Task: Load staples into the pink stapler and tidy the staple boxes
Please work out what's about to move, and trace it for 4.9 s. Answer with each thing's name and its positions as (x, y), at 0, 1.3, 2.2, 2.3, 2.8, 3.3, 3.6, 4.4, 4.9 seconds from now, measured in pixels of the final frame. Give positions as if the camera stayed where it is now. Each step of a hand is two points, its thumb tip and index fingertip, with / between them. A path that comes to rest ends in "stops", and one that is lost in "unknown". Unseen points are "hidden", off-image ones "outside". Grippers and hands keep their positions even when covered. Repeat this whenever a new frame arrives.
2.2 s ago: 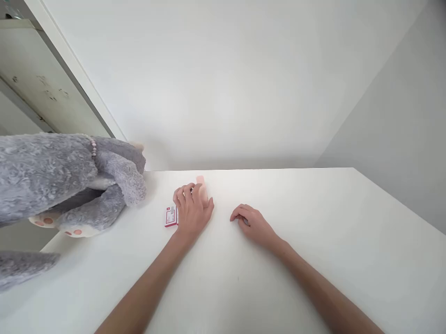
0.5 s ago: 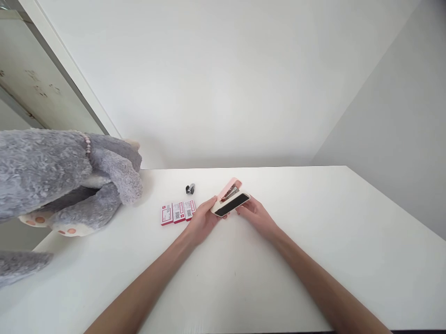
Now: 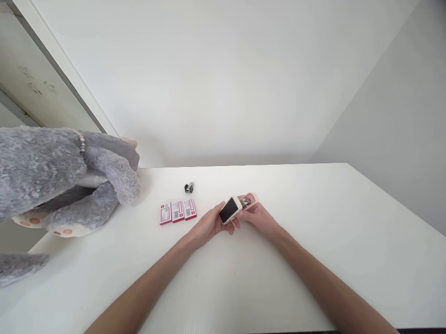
left hand: (227, 201)/(241, 215) (231, 208)/(228, 209) (231, 208)/(229, 208) (231, 208)/(229, 208) (231, 207)/(229, 207) (232, 210)/(230, 210) (235, 214)/(232, 216) (230, 210)/(231, 211) (231, 211)/(228, 204)
right hand: (235, 213)/(231, 214) (232, 210)/(232, 208) (234, 207)/(237, 211) (234, 207)/(237, 211) (235, 206)/(235, 208) (237, 202)/(234, 202) (238, 202)/(233, 201) (266, 183)/(259, 192) (270, 187)/(269, 186)

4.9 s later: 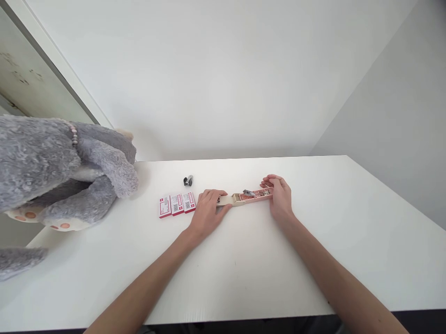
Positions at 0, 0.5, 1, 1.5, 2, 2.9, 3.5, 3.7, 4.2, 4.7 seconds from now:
red and white staple box: (189, 201) (189, 201) (189, 201) (187, 207) hidden hidden (225, 221) (246, 201) (236, 211) (221, 202)
left hand: (230, 204)/(228, 197) (228, 201)/(225, 189) (223, 196)/(210, 176) (221, 196)/(210, 176) (222, 200)/(213, 182) (219, 205)/(226, 204) (243, 238)/(232, 218) (221, 223)/(221, 207) (225, 212)/(226, 201) (224, 208)/(220, 192)
right hand: (270, 180)/(269, 178) (264, 182)/(261, 181) (232, 214)/(230, 220) (232, 212)/(231, 219) (232, 210)/(231, 218) (233, 212)/(230, 218) (227, 219)/(213, 206) (259, 204)/(232, 190) (247, 211)/(225, 199) (238, 211)/(221, 206)

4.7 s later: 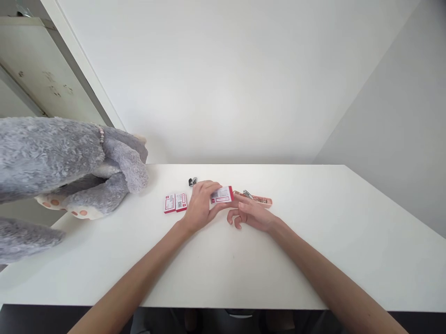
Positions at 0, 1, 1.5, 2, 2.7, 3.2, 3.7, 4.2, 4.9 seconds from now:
red and white staple box: (222, 195) (223, 202) (224, 203) (229, 197) (234, 195) (231, 192) (229, 196) (230, 198) (227, 201)
left hand: (224, 203)/(221, 188) (228, 207)/(224, 196) (233, 212)/(228, 196) (225, 202)/(225, 192) (217, 197)/(225, 188) (217, 192)/(218, 197) (224, 197)/(225, 192) (223, 201)/(231, 196) (224, 197)/(225, 191)
right hand: (236, 204)/(222, 201) (234, 194)/(226, 202) (234, 201)/(228, 198) (240, 194)/(237, 194) (245, 190)/(240, 188) (242, 189)/(233, 195) (240, 191)/(228, 192) (240, 193)/(225, 189) (235, 198)/(225, 207)

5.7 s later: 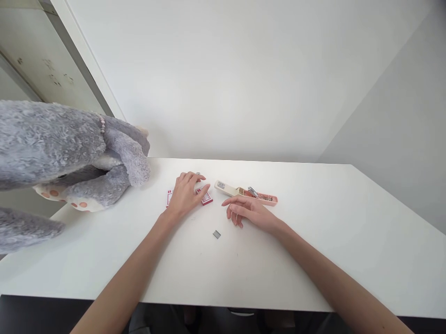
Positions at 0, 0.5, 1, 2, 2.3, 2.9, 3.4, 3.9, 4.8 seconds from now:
pink stapler: (245, 193) (245, 193) (245, 193) (245, 193) (235, 192) (239, 194) (244, 194) (240, 194) (239, 194)
red and white staple box: (205, 197) (201, 194) (199, 194) (195, 193) stops
silver strip of staples: (217, 234) (217, 234) (216, 232) (231, 197) (230, 195) (239, 196) (255, 180) (248, 187) (245, 187)
left hand: (208, 186)/(206, 181) (207, 200)/(208, 184) (217, 198)/(224, 186) (230, 198)/(232, 197) (229, 193)/(230, 197) (225, 193)/(227, 186) (223, 199)/(227, 189) (222, 199)/(226, 194) (222, 200)/(227, 195)
right hand: (230, 207)/(222, 208) (220, 246)/(214, 228) (219, 238)/(214, 232) (235, 195)/(233, 204) (235, 198)/(232, 191) (241, 193)/(239, 192) (257, 182)/(255, 178) (252, 188)/(251, 186) (252, 191)/(247, 188)

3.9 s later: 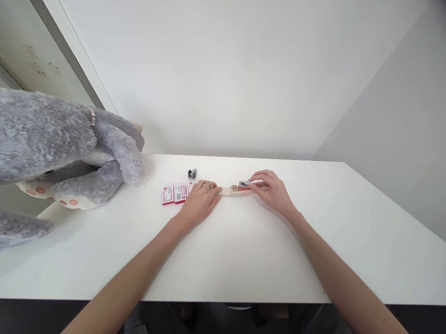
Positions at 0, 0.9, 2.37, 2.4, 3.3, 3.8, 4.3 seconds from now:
left hand: (219, 196)/(222, 191) (219, 197)/(223, 192) (233, 210)/(234, 197) (234, 211)/(234, 197) (225, 200)/(225, 183) (228, 201)/(234, 192) (238, 216)/(245, 213)
right hand: (249, 184)/(248, 182) (249, 188)/(244, 185) (242, 191)/(239, 184) (241, 192)/(238, 185) (235, 197)/(233, 179) (242, 187)/(235, 176) (251, 177)/(236, 175)

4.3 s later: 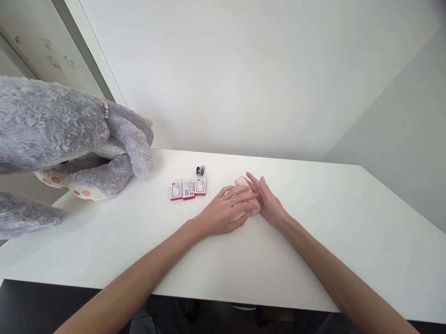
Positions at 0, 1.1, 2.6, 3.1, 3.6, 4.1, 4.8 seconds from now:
pink stapler: (247, 190) (232, 181) (242, 192) (246, 194) stops
red and white staple box: (201, 186) (201, 186) (201, 186) (219, 187) (234, 201) (238, 203) (238, 203)
red and white staple box: (188, 190) (188, 190) (188, 190) (188, 190) (188, 190) (186, 191) (205, 190)
red and white staple box: (176, 190) (176, 190) (176, 190) (176, 190) (176, 190) (176, 190) (193, 186)
left hand: (247, 214)/(255, 212) (239, 202)/(246, 189) (213, 197)/(223, 177) (212, 191)/(221, 183) (235, 198)/(237, 192) (218, 186)/(215, 174) (220, 191)/(222, 179)
right hand: (262, 176)/(245, 172) (254, 180)/(243, 174) (244, 189)/(248, 180) (249, 186)/(250, 181) (250, 186)/(251, 182) (259, 181)/(257, 182) (258, 182)/(256, 183)

